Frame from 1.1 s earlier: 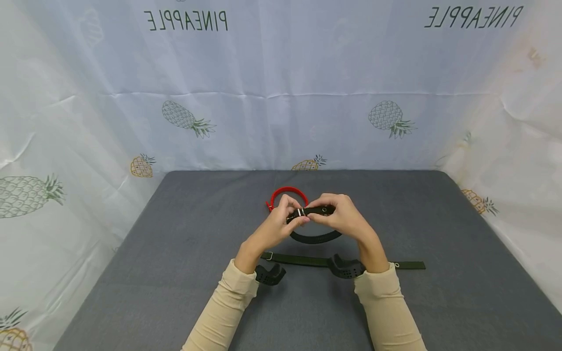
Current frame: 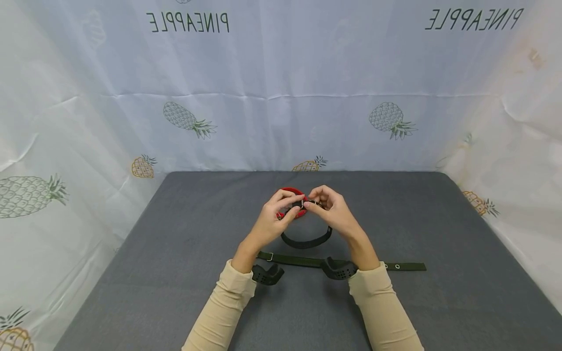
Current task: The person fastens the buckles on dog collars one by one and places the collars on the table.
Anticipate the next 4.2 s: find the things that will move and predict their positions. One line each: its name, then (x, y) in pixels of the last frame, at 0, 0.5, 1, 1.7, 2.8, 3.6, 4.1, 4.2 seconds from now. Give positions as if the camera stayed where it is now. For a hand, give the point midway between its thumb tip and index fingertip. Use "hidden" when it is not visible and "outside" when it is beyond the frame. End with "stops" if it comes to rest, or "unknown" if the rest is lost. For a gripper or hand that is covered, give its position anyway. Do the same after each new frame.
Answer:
left hand: (302, 205) (298, 203) (298, 208) (293, 204) (282, 194) (297, 204) stops

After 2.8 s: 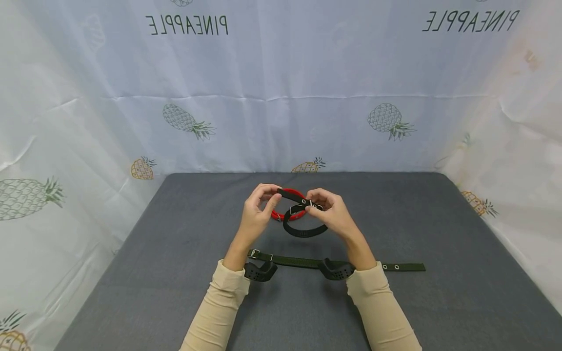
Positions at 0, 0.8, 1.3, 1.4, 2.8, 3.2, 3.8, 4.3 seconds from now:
left hand: (281, 195) (296, 205) (295, 205) (294, 206) (299, 211) (300, 215) (301, 210) (303, 210)

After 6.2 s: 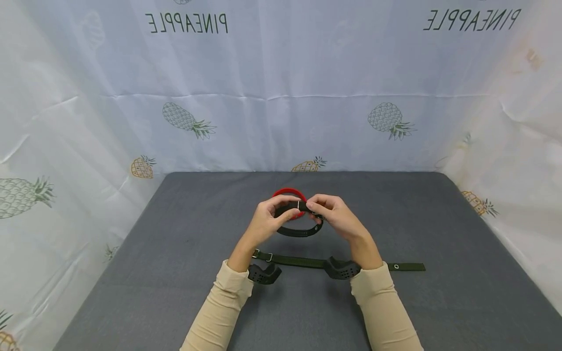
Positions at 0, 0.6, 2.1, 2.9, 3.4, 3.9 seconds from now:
black dog collar: (299, 218) (295, 213) (305, 199) (321, 195) (328, 196) (328, 200)
left hand: (300, 209) (292, 200) (269, 190) (272, 193) stops
right hand: (308, 210) (311, 202) (321, 195) (331, 195) (335, 201) (334, 211)

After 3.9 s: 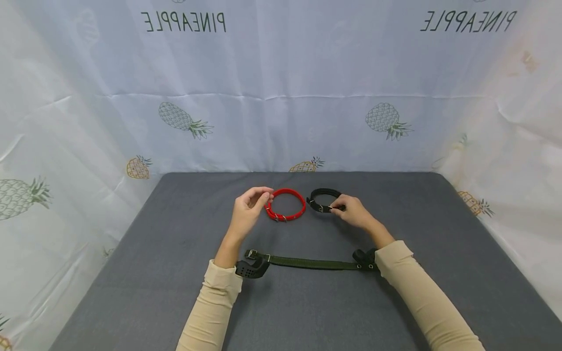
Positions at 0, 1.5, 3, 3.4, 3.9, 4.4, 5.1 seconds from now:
olive green dog collar: (330, 265) (330, 265) (330, 265) (330, 265) (328, 263) (322, 254) (318, 233)
left hand: (270, 194) (273, 196) (261, 247) (261, 259) (258, 261) (252, 257) (244, 232)
right hand: (332, 211) (329, 219) (391, 259) (399, 271) (399, 269) (392, 256) (389, 237)

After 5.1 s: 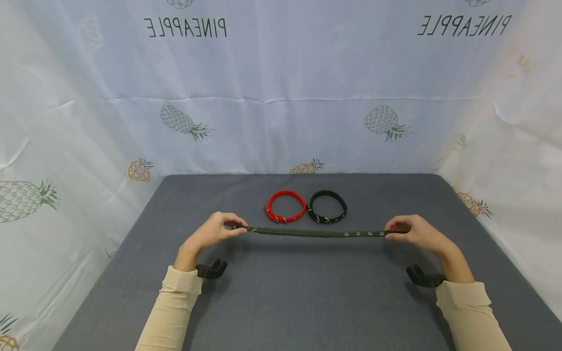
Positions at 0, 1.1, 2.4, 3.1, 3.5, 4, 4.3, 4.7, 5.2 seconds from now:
olive green dog collar: (318, 234) (319, 203) (316, 222) (315, 224) (319, 221) (321, 221) (319, 226) (320, 227) (320, 231)
left hand: (245, 234) (245, 200) (290, 207) (299, 203) (302, 207) (313, 214) (310, 215) (310, 218) (314, 224)
right hand: (388, 238) (392, 206) (335, 202) (321, 205) (323, 204) (323, 209) (325, 212) (325, 214) (321, 220)

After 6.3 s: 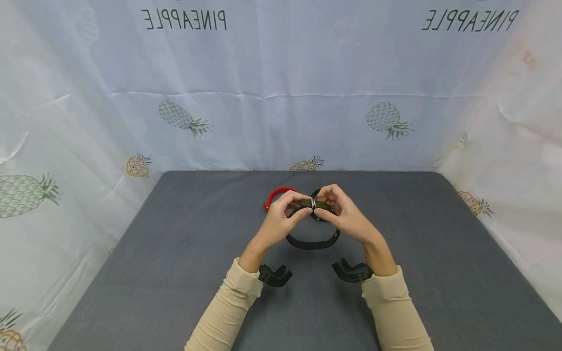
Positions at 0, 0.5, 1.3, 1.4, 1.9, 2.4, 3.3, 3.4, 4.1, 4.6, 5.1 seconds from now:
left hand: (312, 208) (306, 202) (306, 203) (306, 204) (302, 201) (285, 190) (299, 198) (302, 199) (306, 207) stops
right hand: (316, 205) (317, 202) (308, 206) (308, 206) (309, 205) (314, 201) (315, 199) (314, 199) (310, 200) (308, 200) (306, 201)

